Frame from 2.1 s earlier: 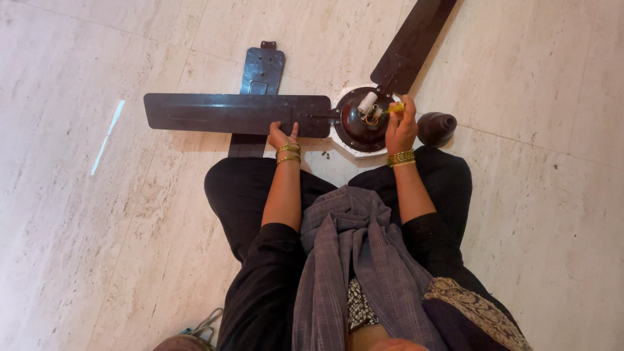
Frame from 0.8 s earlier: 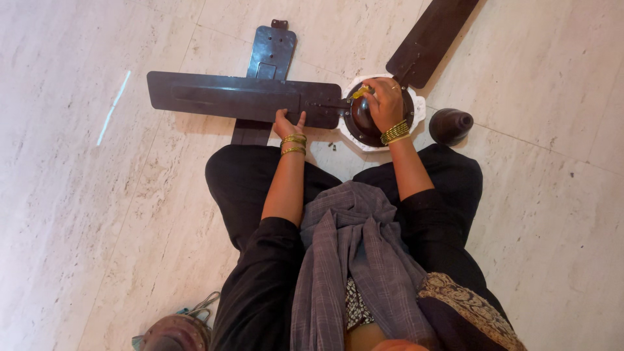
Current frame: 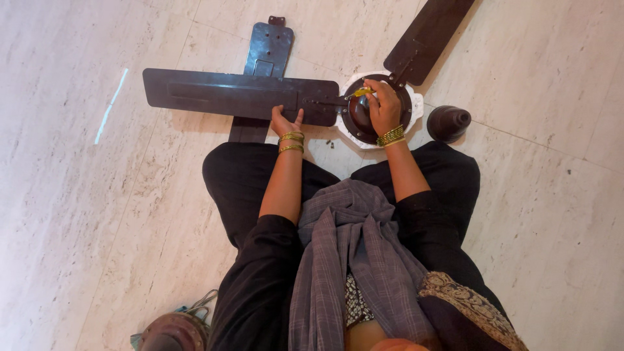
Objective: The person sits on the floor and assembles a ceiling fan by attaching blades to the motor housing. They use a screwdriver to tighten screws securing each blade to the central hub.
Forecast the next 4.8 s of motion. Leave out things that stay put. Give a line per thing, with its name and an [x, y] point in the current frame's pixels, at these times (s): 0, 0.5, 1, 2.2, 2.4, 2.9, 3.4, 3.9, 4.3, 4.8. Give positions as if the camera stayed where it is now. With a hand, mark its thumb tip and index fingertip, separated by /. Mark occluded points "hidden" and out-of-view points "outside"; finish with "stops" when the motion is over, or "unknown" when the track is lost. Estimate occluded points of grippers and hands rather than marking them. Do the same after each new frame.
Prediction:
yellow-handled screwdriver: [358, 93] [360, 94] [362, 92] [356, 93] [357, 92] [349, 94] [384, 77] [418, 83] [412, 84] [416, 81]
right hand: [369, 93]/[368, 82] [370, 93]/[368, 80] [373, 90]/[371, 75] [358, 92]/[358, 82] [351, 94]/[357, 85] [340, 96]/[351, 90] [392, 78]/[397, 74] [428, 79]/[434, 75] [420, 80]/[427, 74] [424, 79]/[428, 65]

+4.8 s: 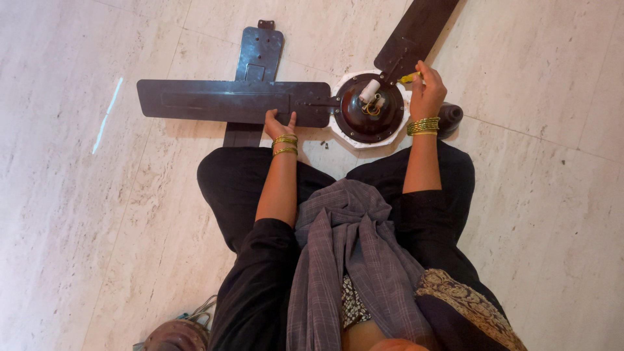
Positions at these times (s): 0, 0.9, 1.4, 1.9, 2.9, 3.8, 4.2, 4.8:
yellow-handled screwdriver: [408, 78] [401, 79] [407, 72] [408, 75] [403, 87] [400, 90] [394, 99] [387, 103]
brown ceiling fan motor with two blades: [369, 108] [367, 108] [370, 104] [371, 105] [369, 104] [360, 104] stops
left hand: [273, 110]/[274, 110] [274, 107]/[271, 109] [284, 109]/[287, 111] [289, 109]/[296, 109] [293, 107]/[297, 107] [295, 80]/[294, 67] [304, 60]/[303, 45] [322, 85]/[319, 75]
right hand: [416, 76]/[419, 62] [406, 72]/[410, 67] [409, 66]/[411, 66] [412, 68]/[412, 66] [397, 82]/[400, 80] [395, 87]/[397, 87] [387, 97]/[391, 97] [384, 99]/[387, 101]

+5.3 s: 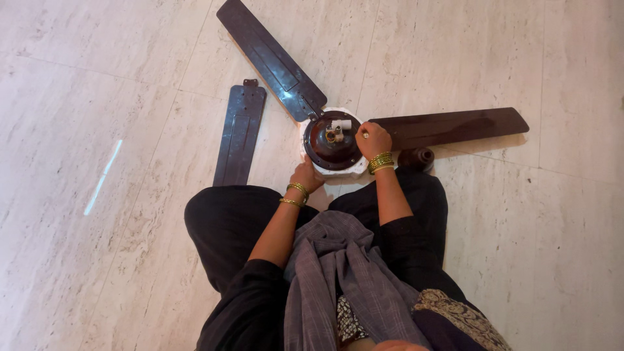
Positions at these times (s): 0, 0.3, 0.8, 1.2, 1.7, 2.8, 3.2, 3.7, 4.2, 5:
yellow-handled screwdriver: [366, 135] [388, 132] [400, 122] [401, 117] [401, 115] [402, 123] [399, 125] [354, 156] [345, 161] [343, 160]
white foam packing base: [333, 144] [337, 147] [343, 145] [342, 146] [343, 148] [334, 142] [333, 137] [333, 135] stops
left hand: [320, 174]/[306, 155] [332, 162]/[321, 165] [338, 166]/[336, 165] [342, 169]/[340, 166] [340, 172]/[338, 170] [308, 161]/[313, 156] [307, 154]/[308, 152] [309, 153]/[309, 149] [310, 154]/[314, 152] [303, 145]/[297, 141]
right hand: [359, 130]/[361, 132] [380, 122]/[382, 123] [390, 114]/[397, 116] [391, 107]/[398, 111] [386, 107]/[394, 114] [387, 120]/[395, 125] [386, 118]/[392, 120] [340, 152]/[347, 151] [332, 157]/[343, 160] [332, 156]/[341, 159]

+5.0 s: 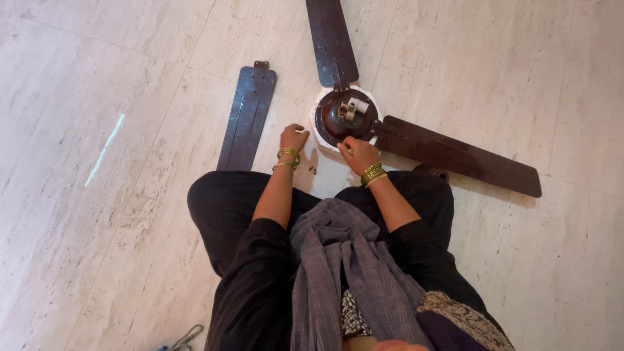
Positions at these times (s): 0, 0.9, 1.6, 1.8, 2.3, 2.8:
single brown fan blade: [245, 129] [239, 125] [192, 141] [182, 138] [220, 133] [238, 142]
left hand: [307, 131]/[302, 127] [261, 131]/[233, 107] [209, 125]/[205, 123] [198, 119]/[197, 118] [223, 99]/[213, 116] [252, 111]/[239, 122]

